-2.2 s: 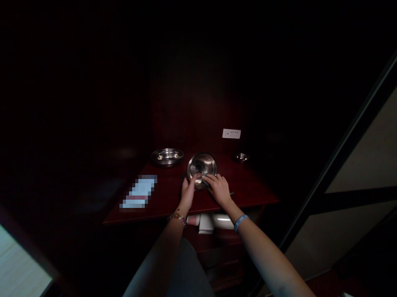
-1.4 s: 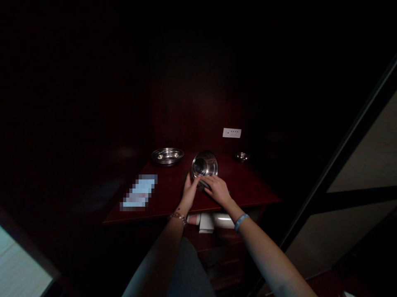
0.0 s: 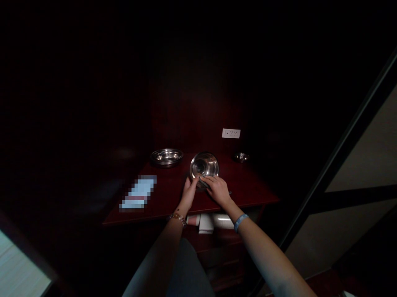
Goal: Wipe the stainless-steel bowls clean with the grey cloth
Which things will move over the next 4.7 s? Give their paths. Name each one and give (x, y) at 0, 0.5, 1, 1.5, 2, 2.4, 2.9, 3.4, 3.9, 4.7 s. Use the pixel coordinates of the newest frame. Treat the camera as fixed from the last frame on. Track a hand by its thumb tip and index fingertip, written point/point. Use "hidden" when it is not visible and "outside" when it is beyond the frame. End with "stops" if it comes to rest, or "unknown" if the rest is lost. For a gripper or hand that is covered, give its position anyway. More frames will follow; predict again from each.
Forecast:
left hand: (199, 177)/(198, 172) (200, 178)/(197, 173) (199, 177)/(197, 172) (196, 178)/(196, 173) (199, 178)/(196, 172) (197, 177)/(195, 172) (197, 174)/(195, 172) (203, 177)/(197, 169) (207, 180)/(199, 171) (201, 177)/(199, 173)

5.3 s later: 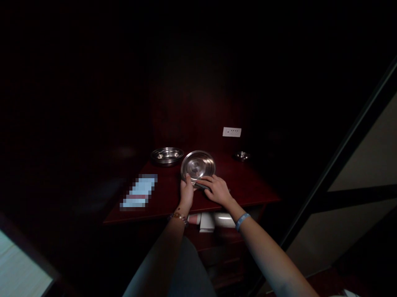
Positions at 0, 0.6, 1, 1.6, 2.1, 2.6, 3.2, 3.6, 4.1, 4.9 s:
grey cloth: (202, 186) (210, 182) (209, 182) (202, 179) (206, 178) (206, 182) (211, 182) (206, 182) (212, 180) (210, 181)
left hand: (189, 173)/(191, 172) (191, 173)/(194, 173) (204, 177)/(198, 170) (193, 174)/(193, 171) (192, 175)/(195, 176) (202, 176)/(199, 170) (194, 173)/(197, 170) (197, 175)/(195, 170) (195, 174)/(192, 171) (205, 177)/(199, 168)
right hand: (206, 189)/(197, 181) (214, 183)/(206, 177) (213, 184)/(206, 177) (206, 188)/(199, 173) (208, 185)/(203, 174) (208, 187)/(202, 178) (213, 185)/(208, 180) (208, 186)/(203, 179) (214, 183)/(208, 179) (212, 183)/(208, 178)

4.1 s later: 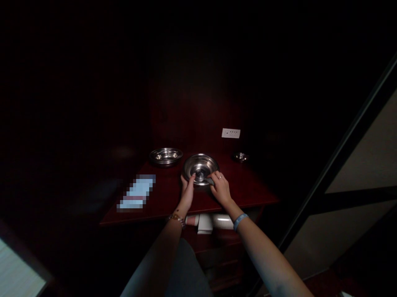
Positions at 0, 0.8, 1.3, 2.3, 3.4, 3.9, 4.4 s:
left hand: (194, 175)/(191, 172) (204, 178)/(197, 168) (196, 176)/(197, 175) (190, 174)/(194, 173) (192, 175)/(194, 174) (199, 176)/(197, 171) (192, 175)/(192, 171)

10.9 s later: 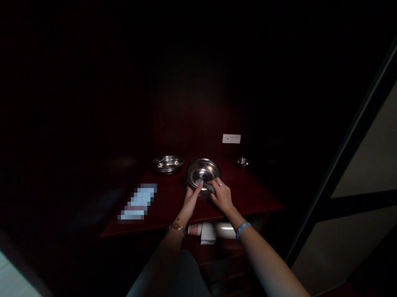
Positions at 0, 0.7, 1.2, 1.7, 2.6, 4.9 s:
left hand: (202, 183)/(198, 178) (196, 182)/(197, 180) (202, 185)/(200, 180) (195, 184)/(196, 182) (194, 184)/(195, 184) (190, 181)/(194, 178)

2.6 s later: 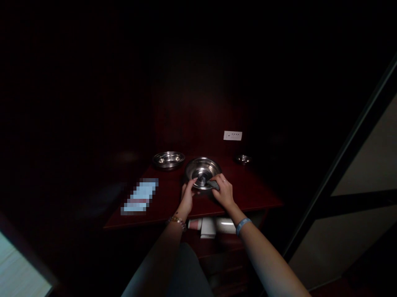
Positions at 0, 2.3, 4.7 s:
grey cloth: (213, 185) (211, 187) (228, 176)
right hand: (215, 188)/(210, 182) (213, 190)/(208, 185) (230, 176)/(234, 169)

